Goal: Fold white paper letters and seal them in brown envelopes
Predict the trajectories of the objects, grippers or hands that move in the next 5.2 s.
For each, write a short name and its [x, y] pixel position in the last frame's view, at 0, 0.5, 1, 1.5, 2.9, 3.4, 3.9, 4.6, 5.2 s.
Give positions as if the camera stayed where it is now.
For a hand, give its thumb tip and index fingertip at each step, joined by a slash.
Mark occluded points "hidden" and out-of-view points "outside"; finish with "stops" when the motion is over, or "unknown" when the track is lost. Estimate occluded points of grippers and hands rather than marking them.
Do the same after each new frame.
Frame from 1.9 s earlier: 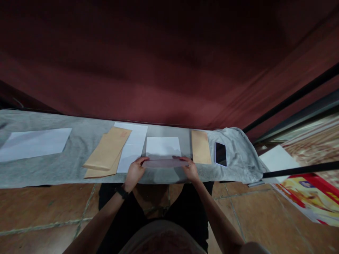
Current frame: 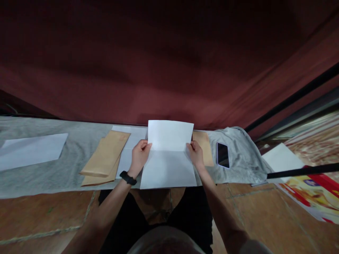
white sheet of paper: [169, 152] [166, 159] [167, 159] [164, 157] [165, 152] stops
left hand: [151, 144]/[150, 145] [150, 156]/[150, 146] [147, 174]/[156, 168] [146, 169]/[148, 168] [151, 158]/[157, 150] [163, 160]/[166, 150] [163, 158]/[163, 148] [164, 154]/[162, 144] [159, 152]/[156, 143]
right hand: [188, 143]/[188, 146] [185, 159]/[181, 151] [189, 176]/[179, 168] [184, 172]/[180, 167] [182, 158]/[181, 155] [161, 155]/[162, 147] [165, 153]/[167, 145] [173, 153]/[176, 145] [167, 152]/[171, 143]

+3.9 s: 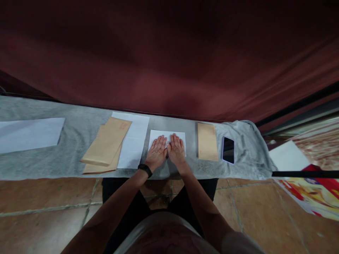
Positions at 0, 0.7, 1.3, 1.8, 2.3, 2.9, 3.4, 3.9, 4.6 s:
left hand: [166, 149]/[166, 139] [167, 145]/[166, 135] [162, 144]/[159, 134] [160, 146]/[154, 136] [166, 156]/[166, 145] [166, 156]/[166, 145] [162, 157]/[162, 145] [160, 155]/[155, 145] [165, 146]/[163, 135]
right hand: [168, 145]/[171, 136] [177, 145]/[180, 137] [171, 143]/[175, 135] [179, 146]/[184, 138] [179, 147]/[184, 139] [179, 147]/[185, 139] [165, 153]/[167, 144] [177, 156]/[182, 147] [171, 146]/[174, 138]

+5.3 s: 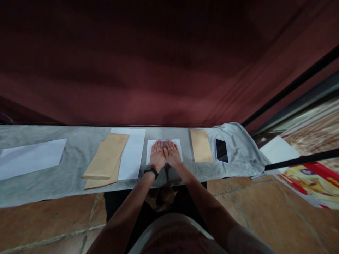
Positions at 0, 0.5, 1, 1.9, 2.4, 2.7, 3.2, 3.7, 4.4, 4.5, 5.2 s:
left hand: [163, 151]/[161, 143] [160, 149]/[156, 142] [157, 150]/[152, 143] [163, 168]/[156, 158] [160, 168]/[155, 158] [163, 162]/[163, 152] [159, 158]/[153, 150] [163, 151]/[162, 143] [159, 149]/[153, 141] stops
right hand: [167, 149]/[167, 143] [167, 148]/[170, 141] [174, 150]/[179, 142] [170, 166]/[175, 156] [175, 165]/[179, 156] [165, 160]/[165, 152] [174, 157]/[178, 149] [164, 149]/[165, 143] [173, 147]/[179, 141] stops

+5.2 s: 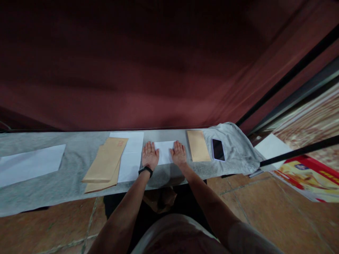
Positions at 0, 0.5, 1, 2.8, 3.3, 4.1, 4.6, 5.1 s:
white sheet of paper: [163, 153] [163, 152] [162, 153] [162, 153] [166, 139] [166, 157] stops
left hand: [157, 150]/[152, 143] [159, 154]/[155, 146] [159, 159]/[155, 151] [152, 156]/[147, 149] [154, 147]/[154, 142] [153, 161]/[152, 151] [162, 160]/[162, 151] [162, 158]/[157, 149]
right hand: [172, 150]/[175, 143] [173, 156]/[175, 148] [168, 153]/[170, 146] [168, 157]/[171, 149] [167, 149]/[165, 144] [182, 162]/[185, 154] [164, 156]/[161, 151] [171, 152]/[174, 145]

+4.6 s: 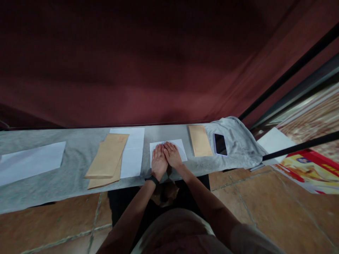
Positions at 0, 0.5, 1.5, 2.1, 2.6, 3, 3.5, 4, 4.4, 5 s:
left hand: [164, 156]/[164, 147] [163, 153]/[158, 145] [156, 169]/[163, 160] [168, 151]/[165, 143] [164, 151]/[164, 143] [164, 150]/[161, 142] [161, 152]/[153, 145] [160, 163]/[154, 154] [167, 169]/[166, 158] [168, 172]/[162, 161]
right hand: [165, 151]/[163, 146] [172, 148]/[175, 141] [168, 156]/[168, 147] [171, 151]/[171, 143] [165, 149]/[165, 143] [170, 149]/[174, 141] [174, 150]/[180, 142] [174, 150]/[180, 142] [171, 158]/[172, 149] [173, 167]/[177, 156]

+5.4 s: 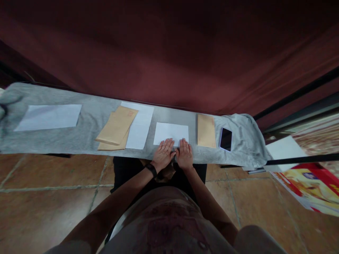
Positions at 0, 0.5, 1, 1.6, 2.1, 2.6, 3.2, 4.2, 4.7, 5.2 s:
left hand: [174, 153]/[174, 142] [177, 145]/[177, 137] [174, 133]/[171, 125] [166, 135]/[167, 127] [168, 135]/[167, 127] [168, 135]/[166, 127] [167, 137]/[166, 129] [173, 134]/[172, 126] [168, 132]/[168, 124] [168, 132]/[168, 124]
right hand: [176, 150]/[181, 141] [177, 149]/[181, 141] [176, 149]/[181, 141] [168, 133]/[170, 127] [175, 132]/[181, 126] [181, 138]/[186, 132] [173, 140]/[178, 132] [177, 140]/[181, 133] [172, 134]/[174, 128] [173, 132]/[175, 125]

